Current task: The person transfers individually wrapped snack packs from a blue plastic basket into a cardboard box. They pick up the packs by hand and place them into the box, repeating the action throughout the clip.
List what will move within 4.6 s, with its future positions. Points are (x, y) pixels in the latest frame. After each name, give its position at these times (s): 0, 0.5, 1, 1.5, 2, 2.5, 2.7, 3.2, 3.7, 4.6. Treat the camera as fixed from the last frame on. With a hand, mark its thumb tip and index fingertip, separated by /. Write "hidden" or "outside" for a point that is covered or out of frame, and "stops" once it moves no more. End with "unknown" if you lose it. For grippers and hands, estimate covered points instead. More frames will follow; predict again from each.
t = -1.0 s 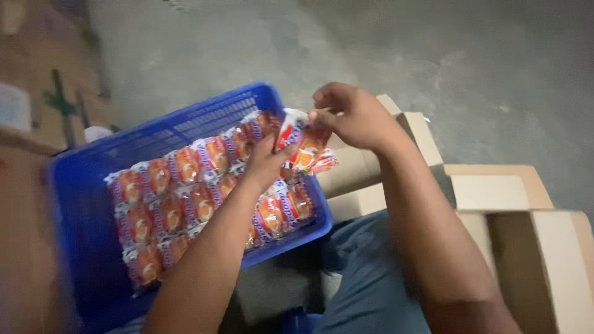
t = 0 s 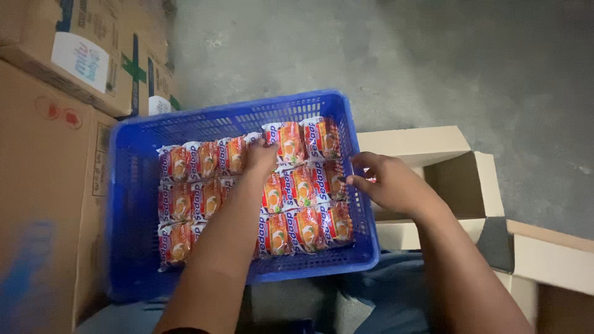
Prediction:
orange and white Sedaap noodle pack: (373, 183) (373, 183) (373, 183) (373, 183) (373, 183) (370, 176) (369, 177) (435, 170) (353, 140) (249, 151)
left hand: (276, 145)/(272, 149) (289, 149)/(280, 145) (297, 161)/(274, 131) (401, 155)/(410, 132) (394, 172)/(396, 132) (392, 172)/(398, 136) (393, 171)/(400, 137) (395, 171)/(400, 134) (326, 158)/(333, 146) (244, 155)/(235, 147)
right hand: (350, 178)/(350, 164) (356, 177)/(352, 163) (360, 173)/(357, 160) (470, 145)/(474, 127) (398, 183)/(399, 178) (367, 187)/(366, 182) (370, 190)/(369, 188) (449, 178)/(443, 170) (368, 153)/(366, 154) (320, 205)/(322, 194)

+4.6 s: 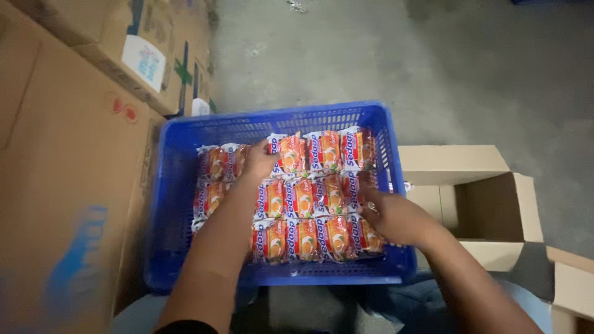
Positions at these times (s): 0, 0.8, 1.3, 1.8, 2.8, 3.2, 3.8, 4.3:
orange and white Sedaap noodle pack: (409, 186) (409, 186) (409, 186) (409, 186) (431, 202) (509, 208) (313, 239) (228, 167)
left hand: (282, 158)/(274, 150) (299, 150)/(281, 139) (434, 169)/(434, 161) (433, 188)/(426, 182) (432, 182)/(420, 182) (431, 179)/(426, 160) (309, 239)/(307, 216) (221, 166)/(221, 157)
right hand: (363, 211)/(363, 200) (372, 202)/(364, 190) (473, 168)/(463, 152) (453, 192)/(451, 190) (438, 190)/(433, 188) (519, 169)/(514, 168) (350, 214)/(345, 202) (386, 192)/(382, 185)

